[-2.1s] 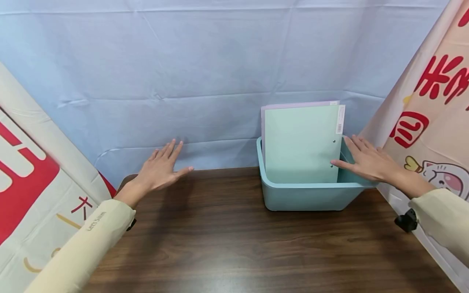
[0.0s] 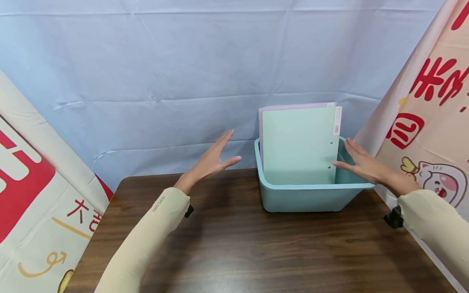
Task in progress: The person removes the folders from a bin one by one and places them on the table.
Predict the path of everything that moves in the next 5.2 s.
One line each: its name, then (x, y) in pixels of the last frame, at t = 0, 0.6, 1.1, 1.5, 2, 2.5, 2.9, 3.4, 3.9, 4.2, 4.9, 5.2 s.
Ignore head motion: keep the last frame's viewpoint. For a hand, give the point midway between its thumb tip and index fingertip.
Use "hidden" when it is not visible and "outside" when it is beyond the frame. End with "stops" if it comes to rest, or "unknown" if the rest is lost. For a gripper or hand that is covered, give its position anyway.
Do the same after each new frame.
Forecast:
left hand: (243, 143) (255, 139) (266, 136) (270, 135) (273, 133) (274, 130) (276, 128) (281, 130) (291, 137) (293, 140) (291, 136) (288, 134)

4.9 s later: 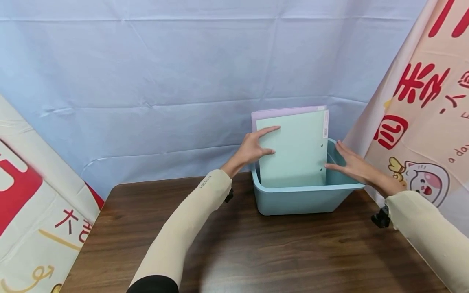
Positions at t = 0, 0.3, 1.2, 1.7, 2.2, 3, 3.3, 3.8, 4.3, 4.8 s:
mint green folder: (292, 152) (291, 150) (286, 138) (280, 127) (272, 119) (260, 108) (248, 108) (229, 105) (206, 107) (188, 116)
left hand: (283, 140) (281, 137) (269, 129) (259, 123) (247, 116) (228, 109) (216, 110) (195, 108) (172, 109) (154, 116)

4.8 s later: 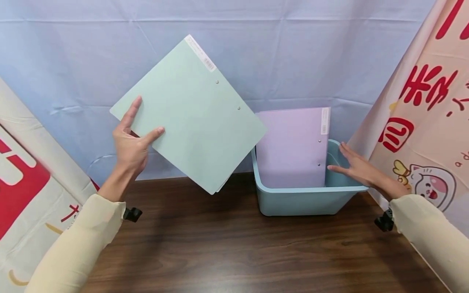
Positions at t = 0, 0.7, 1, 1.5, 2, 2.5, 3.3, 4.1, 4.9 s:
mint green folder: (192, 116) (170, 133) (163, 144) (159, 162) (155, 176) (149, 182) (143, 191) (134, 207) (132, 214)
left hand: (158, 114) (136, 126) (133, 131) (132, 140) (134, 146) (130, 151) (128, 162) (128, 174) (122, 182)

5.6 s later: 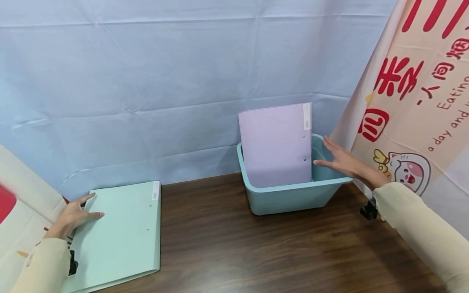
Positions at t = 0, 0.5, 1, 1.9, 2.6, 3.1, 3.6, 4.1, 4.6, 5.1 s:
left hand: (104, 202) (106, 202) (110, 195) (120, 186) (133, 180) (140, 178) (153, 174) (164, 169) (174, 164) (185, 161)

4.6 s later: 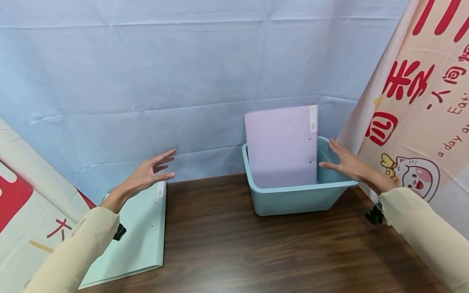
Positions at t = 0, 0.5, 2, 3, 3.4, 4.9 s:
left hand: (180, 163) (191, 160) (221, 149) (239, 141) (246, 139) (264, 130)

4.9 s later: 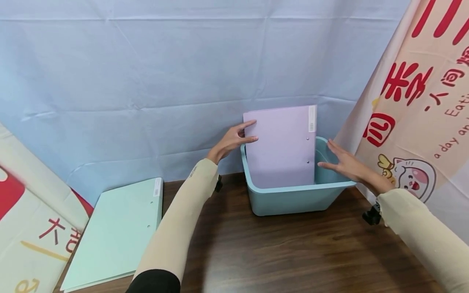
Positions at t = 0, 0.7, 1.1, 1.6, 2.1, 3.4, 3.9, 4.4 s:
lavender folder: (281, 147) (281, 147) (282, 147) (285, 148) (283, 149) (278, 135) (275, 129) (270, 125)
left hand: (263, 129) (267, 130) (273, 135) (275, 137) (272, 137) (262, 129) (255, 124) (249, 122)

